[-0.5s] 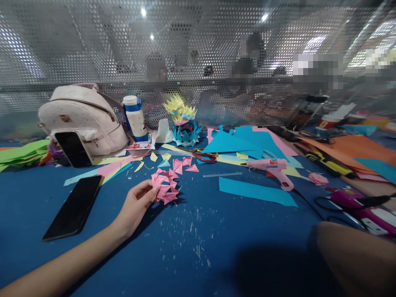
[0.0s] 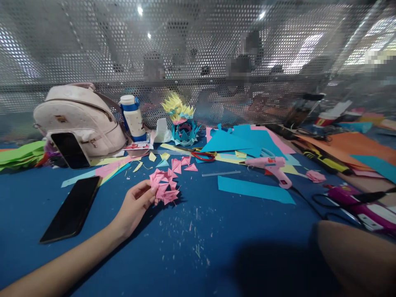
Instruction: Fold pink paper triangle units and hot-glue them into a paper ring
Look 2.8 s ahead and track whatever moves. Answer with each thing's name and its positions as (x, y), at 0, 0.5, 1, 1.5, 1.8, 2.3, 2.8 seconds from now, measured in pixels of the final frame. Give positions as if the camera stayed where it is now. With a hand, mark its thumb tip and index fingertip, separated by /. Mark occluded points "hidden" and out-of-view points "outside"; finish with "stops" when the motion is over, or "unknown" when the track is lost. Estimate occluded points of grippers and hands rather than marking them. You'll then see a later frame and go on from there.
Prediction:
left hand: (158, 187)/(157, 192) (161, 182)/(155, 183) (197, 227)/(198, 222) (200, 228)/(199, 226) (198, 232)/(194, 231) (194, 241)/(203, 242) (186, 232)/(186, 242)

